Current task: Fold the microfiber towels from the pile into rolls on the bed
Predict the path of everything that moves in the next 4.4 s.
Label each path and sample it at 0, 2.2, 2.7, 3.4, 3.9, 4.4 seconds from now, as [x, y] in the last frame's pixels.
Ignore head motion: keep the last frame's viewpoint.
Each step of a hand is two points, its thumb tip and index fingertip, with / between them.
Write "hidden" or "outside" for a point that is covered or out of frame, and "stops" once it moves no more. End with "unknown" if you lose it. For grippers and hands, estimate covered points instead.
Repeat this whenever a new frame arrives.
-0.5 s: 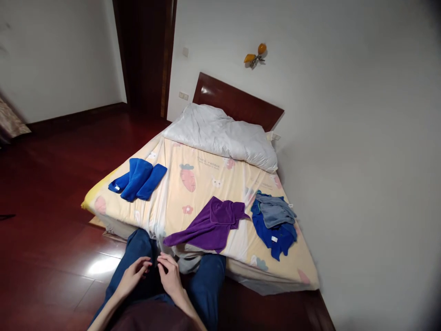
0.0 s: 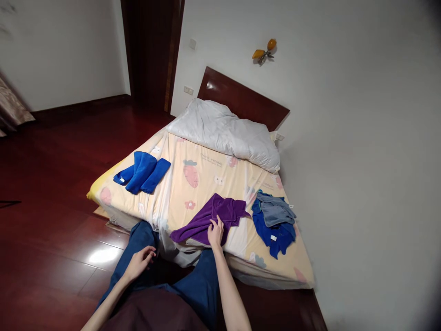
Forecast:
purple microfiber towel: [212, 222] [243, 282] [211, 263] [207, 222] [212, 218] [203, 263]
left hand: [155, 251]/[156, 252] [188, 256]/[190, 258] [131, 221]/[143, 211] [141, 172]/[149, 169] [114, 188]/[119, 190] [147, 183]/[140, 185]

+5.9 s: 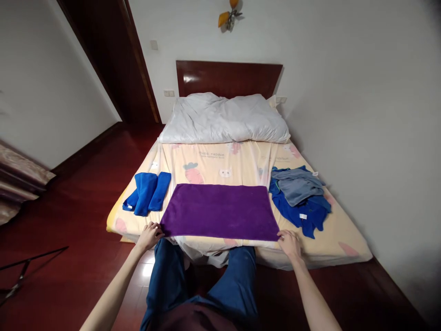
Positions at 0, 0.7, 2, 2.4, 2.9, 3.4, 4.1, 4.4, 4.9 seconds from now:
left hand: [164, 231]/[164, 233] [177, 183]/[180, 183] [187, 195]/[182, 186] [187, 195]/[183, 186] [186, 195]/[182, 187] [184, 227]/[182, 215] [174, 267]/[176, 257] [174, 267]/[175, 257] unknown
right hand: [281, 238]/[276, 234] [247, 219]/[255, 211] [249, 194]/[252, 187] [258, 189]/[262, 185] [264, 221]/[269, 213] [260, 230]/[265, 223] [223, 257]/[223, 246] [217, 252]/[221, 239] [218, 242]/[224, 234]

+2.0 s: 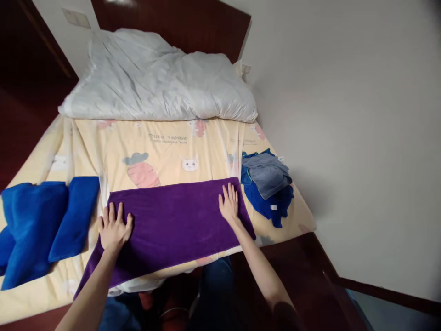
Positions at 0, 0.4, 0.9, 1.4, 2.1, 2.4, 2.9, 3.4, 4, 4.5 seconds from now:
purple microfiber towel: [176, 225] [182, 223] [187, 222] [181, 228] [183, 224] [183, 224] [183, 224] [183, 224] [183, 224] [188, 224]
left hand: [132, 216]/[122, 204] [132, 215]/[124, 203] [132, 216]/[123, 204] [130, 279]/[124, 259] outside/[124, 322] outside/[123, 324] unknown
right hand: [222, 198]/[225, 188] [230, 185]/[233, 179] [240, 228]/[245, 216] [238, 245]/[242, 231] [197, 306]/[196, 282] [189, 302]/[193, 272] [190, 288]/[196, 264] [187, 282]/[190, 261] [189, 280]/[190, 264] [194, 266]/[190, 259]

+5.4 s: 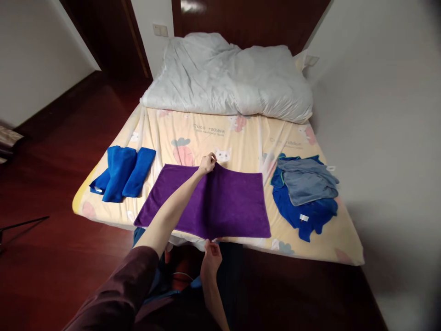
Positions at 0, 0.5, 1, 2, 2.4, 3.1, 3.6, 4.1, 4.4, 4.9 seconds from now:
purple microfiber towel: [209, 201] [224, 205] [197, 222] [182, 318] [182, 279] [199, 173] [198, 193] [195, 205] [195, 204] [198, 201]
left hand: [216, 160]/[217, 159] [183, 110]/[181, 112] outside/[12, 58] [26, 275]/[54, 234] [107, 209]/[111, 195] [147, 189]/[148, 180] [160, 212]/[160, 208] [151, 231]/[151, 224] [155, 222]/[156, 215] [171, 203]/[172, 193]
right hand: [200, 241]/[203, 240] [292, 242]/[294, 238] [430, 207]/[435, 195] outside/[358, 296] [291, 246]/[293, 228] [241, 208]/[246, 203] [226, 224]/[231, 224] [227, 239]/[232, 236] [227, 227]/[229, 224] [226, 191]/[227, 191]

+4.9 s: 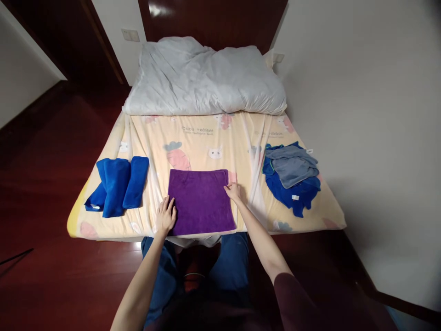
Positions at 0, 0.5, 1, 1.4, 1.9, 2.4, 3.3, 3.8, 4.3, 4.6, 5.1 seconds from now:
left hand: [175, 207]/[174, 197] [176, 206]/[175, 196] [176, 206]/[176, 196] [176, 207]/[176, 196] [181, 231]/[185, 217] [166, 244]/[173, 233] [163, 234]/[170, 226] [162, 235]/[168, 229] [166, 229]/[168, 226] [164, 226]/[165, 226] [164, 220]/[165, 221]
right hand: [225, 186]/[226, 186] [224, 169]/[225, 172] [216, 180]/[216, 171] [213, 203]/[212, 192] [227, 234]/[224, 220] [234, 238]/[228, 229] [236, 230]/[228, 222] [236, 232]/[228, 223] [234, 227]/[229, 221] [231, 222]/[231, 222] [231, 220]/[230, 219]

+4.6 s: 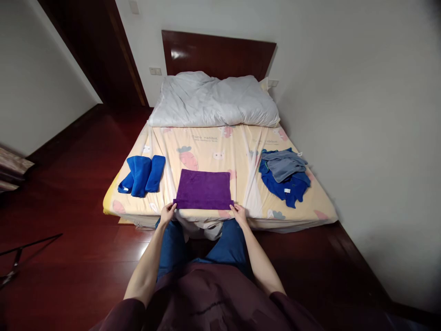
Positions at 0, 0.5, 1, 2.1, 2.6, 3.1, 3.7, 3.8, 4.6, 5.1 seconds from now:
purple microfiber towel: [204, 189] [204, 189] [203, 189] [204, 196] [204, 197] [203, 195] [204, 195] [204, 194] [203, 202] [203, 202]
left hand: [177, 203]/[177, 207] [177, 201]/[177, 203] [186, 209]/[190, 201] [175, 218]/[185, 207] [176, 212]/[179, 207] [174, 204]/[175, 208] [178, 207]/[177, 199] [183, 210]/[186, 200] [178, 216]/[188, 207] [175, 215]/[180, 207]
right hand: [230, 205]/[231, 207] [230, 203]/[230, 205] [223, 212]/[220, 202] [232, 217]/[225, 209] [235, 216]/[229, 207] [232, 206]/[232, 211] [235, 208]/[237, 201] [230, 210]/[230, 200] [230, 217]/[223, 209] [232, 215]/[228, 208]

